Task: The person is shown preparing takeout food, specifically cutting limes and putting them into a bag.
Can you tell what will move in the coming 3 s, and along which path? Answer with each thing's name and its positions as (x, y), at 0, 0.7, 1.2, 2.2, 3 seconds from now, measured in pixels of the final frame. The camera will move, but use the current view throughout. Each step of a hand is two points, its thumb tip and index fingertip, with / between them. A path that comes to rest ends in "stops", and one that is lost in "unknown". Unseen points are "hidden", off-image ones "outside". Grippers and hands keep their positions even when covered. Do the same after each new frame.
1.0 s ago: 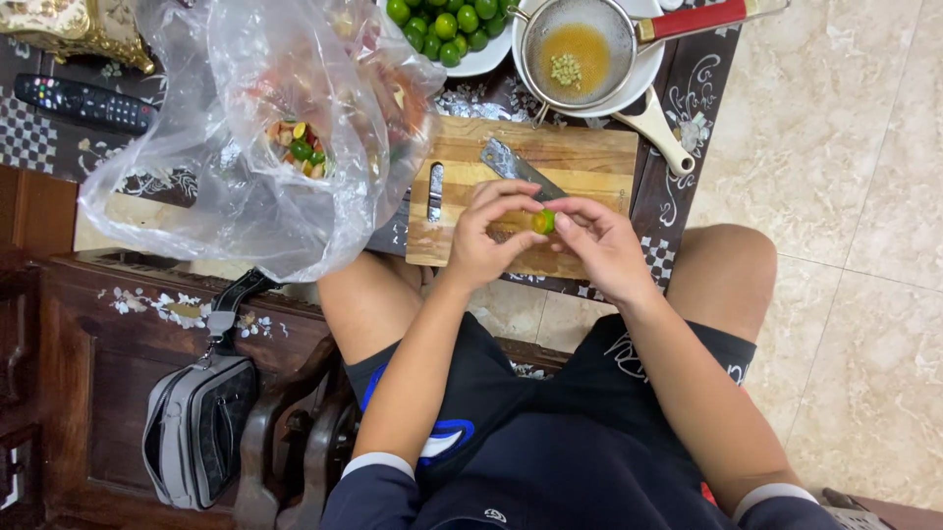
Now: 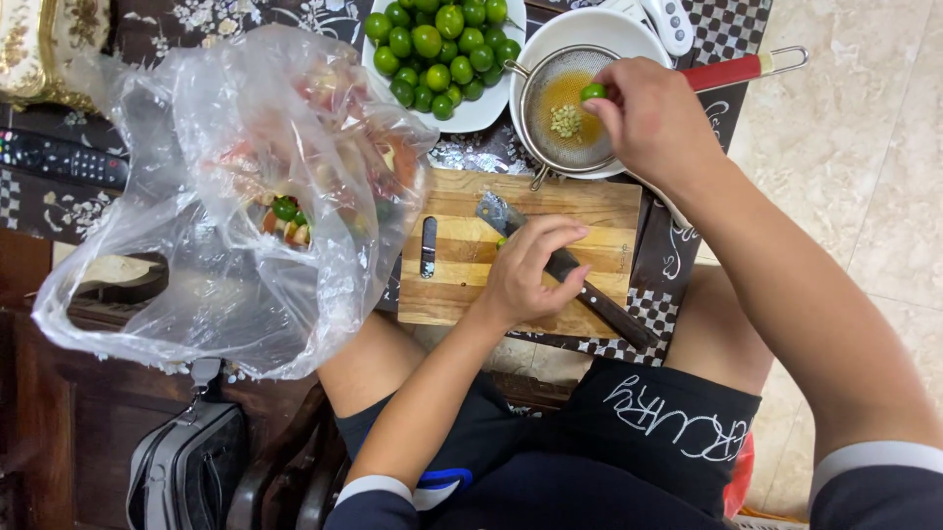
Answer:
green lime half: (592, 93) (575, 106) (582, 95) hidden (297, 141)
right hand: (590, 106)/(602, 85) (575, 111)/(586, 91) (578, 103)/(592, 87) (562, 106)/(594, 99) (311, 158)/(324, 143)

